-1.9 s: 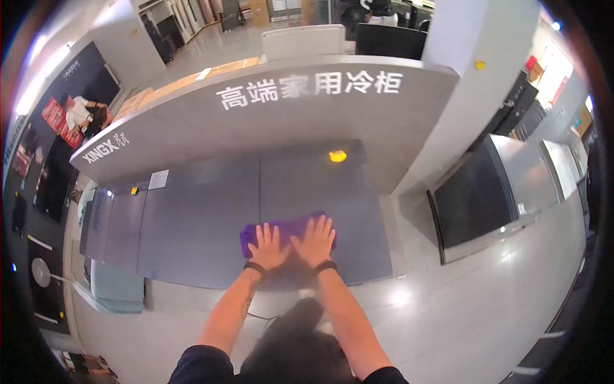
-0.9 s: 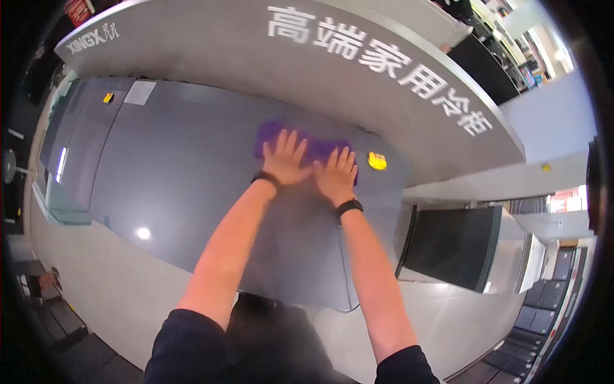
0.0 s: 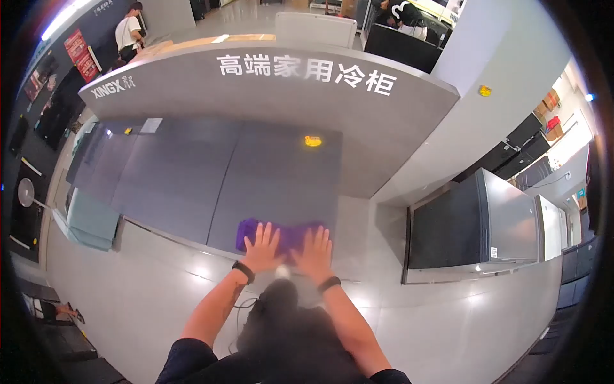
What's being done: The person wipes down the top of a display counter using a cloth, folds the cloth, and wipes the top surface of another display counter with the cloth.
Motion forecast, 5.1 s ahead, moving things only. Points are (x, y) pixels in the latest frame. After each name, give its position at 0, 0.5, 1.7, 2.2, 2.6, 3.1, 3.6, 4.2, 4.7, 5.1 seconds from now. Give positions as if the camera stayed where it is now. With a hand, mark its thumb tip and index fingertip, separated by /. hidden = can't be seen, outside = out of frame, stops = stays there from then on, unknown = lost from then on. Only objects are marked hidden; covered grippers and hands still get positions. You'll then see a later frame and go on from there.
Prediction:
purple cloth: (282, 237) (303, 162) (259, 238) (263, 192) (270, 163) (266, 192) (260, 243) (259, 199) (262, 163) (262, 192)
left hand: (283, 259)/(275, 230) (308, 172)/(303, 152) (260, 251)/(253, 224) (265, 208)/(259, 185) (273, 176)/(269, 155) (265, 204)/(259, 182) (258, 251)/(251, 229) unknown
right hand: (294, 250)/(311, 230) (311, 175)/(329, 162) (271, 253)/(287, 235) (275, 208)/(289, 190) (279, 178)/(295, 163) (276, 205)/(292, 191) (275, 254)/(290, 237) (275, 204)/(286, 190) (276, 175)/(286, 163) (279, 213)/(288, 198)

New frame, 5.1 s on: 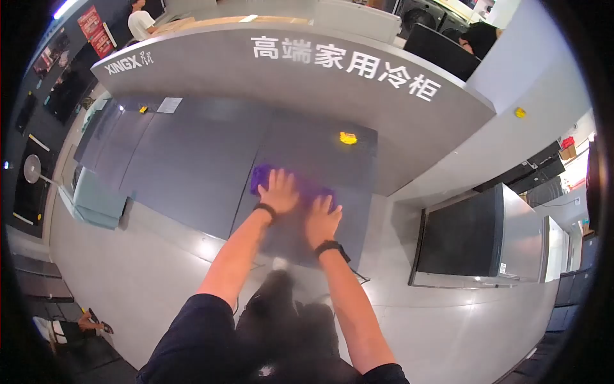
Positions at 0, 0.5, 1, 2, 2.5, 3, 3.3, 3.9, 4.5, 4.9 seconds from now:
purple cloth: (293, 188) (298, 246) (286, 211) (274, 157) (299, 227) (305, 238) (282, 200) (257, 150) (297, 200) (321, 231)
left hand: (296, 195)/(289, 175) (299, 252)/(286, 232) unknown
right hand: (309, 211)/(319, 197) (317, 260)/(323, 241) (304, 223)/(308, 203) (295, 170)/(299, 151) (324, 240)/(326, 215) (326, 248)/(328, 223) (305, 209)/(305, 186) (276, 153)/(277, 135) (318, 205)/(315, 180) (341, 239)/(339, 212)

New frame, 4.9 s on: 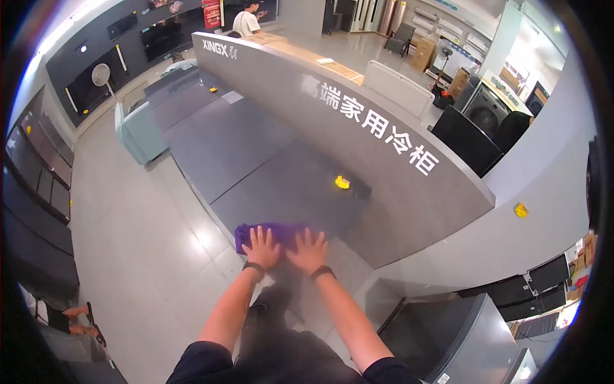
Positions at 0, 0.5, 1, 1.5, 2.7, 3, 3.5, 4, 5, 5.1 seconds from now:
purple cloth: (276, 237) (271, 227) (272, 179) (278, 162) (281, 209) (303, 221) (276, 192) (273, 184) (279, 231) (289, 230)
left hand: (279, 246)/(268, 230) (275, 237)/(264, 221) (275, 187)/(263, 176) (280, 170)/(271, 159) (290, 225)/(280, 215) (312, 237)/(303, 225) (286, 206)/(275, 194) (284, 197)/(272, 183) (280, 252)/(275, 235) (292, 248)/(288, 231)
right hand: (288, 252)/(299, 232) (283, 243)/(294, 221) (284, 187)/(295, 170) (288, 169)/(301, 153) (297, 205)/(294, 195) (322, 224)/(317, 216) (293, 190)/(287, 182) (288, 185)/(286, 172) (297, 233)/(297, 215) (308, 236)/(309, 218)

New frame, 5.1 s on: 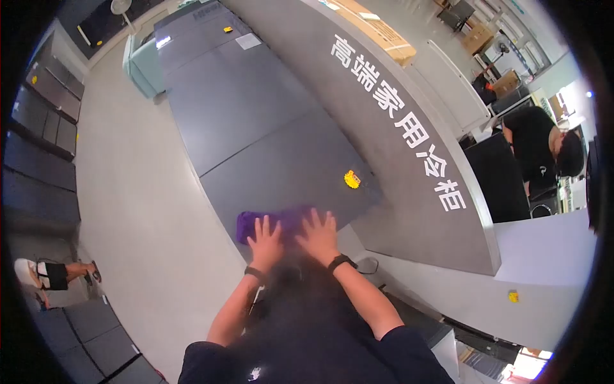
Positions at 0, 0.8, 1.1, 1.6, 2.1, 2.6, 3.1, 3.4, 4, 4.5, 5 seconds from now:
purple cloth: (279, 225) (272, 163) (299, 158) (246, 214) (287, 213) (239, 172) (282, 169) (242, 203) (292, 212) (255, 181) (278, 180)
left hand: (278, 245)/(278, 225) (272, 181)/(271, 168) (295, 177)/(296, 162) (249, 239)/(248, 225) (295, 235)/(292, 215) (253, 180)/(236, 162) (296, 192)/(287, 169) (254, 228)/(243, 206) (309, 229)/(298, 211) (258, 192)/(245, 179) (287, 198)/(277, 181)
right hand: (298, 237)/(304, 216) (286, 173)/(288, 152) (311, 167)/(317, 148) (260, 224)/(260, 203) (305, 224)/(306, 206) (255, 172)/(255, 156) (299, 179)/(296, 165) (267, 211)/(263, 195) (313, 220)/(316, 201) (274, 179)/(274, 158) (303, 180)/(303, 164)

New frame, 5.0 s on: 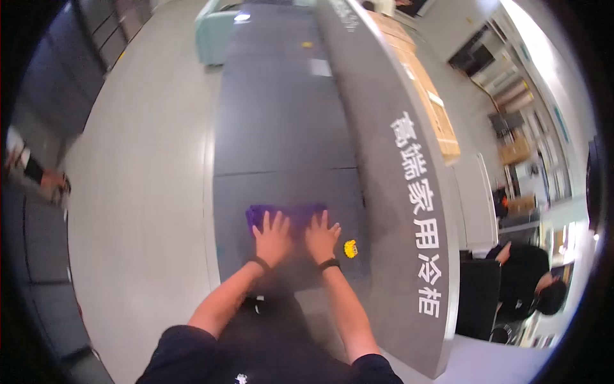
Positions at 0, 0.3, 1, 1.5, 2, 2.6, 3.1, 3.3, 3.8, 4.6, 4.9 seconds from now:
purple cloth: (287, 218) (245, 237) (270, 228) (303, 216) (249, 231) (278, 264) (273, 220) (307, 216) (270, 227) (279, 221) (288, 197)
left hand: (287, 239)/(286, 219) (245, 258)/(244, 239) (261, 245)/(262, 230) (296, 229)/(296, 213) (244, 253)/(245, 236) (279, 289)/(283, 273) (284, 244)/(274, 224) unknown
right hand: (310, 229)/(316, 214) (266, 253)/(269, 238) (279, 243)/(286, 224) (323, 225)/(335, 210) (268, 241)/(276, 223) (300, 276)/(307, 257) (294, 218)/(299, 198) (331, 220)/(338, 204) (283, 236)/(290, 217) (303, 227)/(312, 209) (309, 204)/(319, 186)

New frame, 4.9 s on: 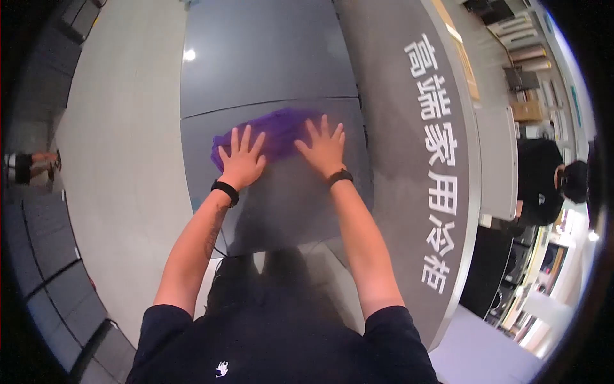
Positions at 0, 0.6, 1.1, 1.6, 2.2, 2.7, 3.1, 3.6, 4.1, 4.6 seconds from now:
purple cloth: (271, 135) (255, 193) (277, 160) (294, 136) (263, 185) (279, 156) (297, 121) (295, 122) (259, 213) (256, 228)
left hand: (262, 160)/(262, 135) (244, 224)/(245, 202) (269, 172)/(268, 147) (281, 147)/(281, 122) (257, 206)/(256, 179) (273, 171)/(272, 144) (291, 131)/(288, 107) (291, 135)/(288, 110) (250, 234)/(250, 212) (260, 249)/(256, 222)
right hand: (297, 143)/(310, 120) (274, 228)/(291, 211) (298, 179)/(312, 158) (310, 154)/(326, 135) (283, 205)/(299, 186) (296, 177)/(312, 157) (312, 138)/(327, 120) (313, 142)/(328, 124) (289, 229)/(298, 206) (286, 239)/(282, 215)

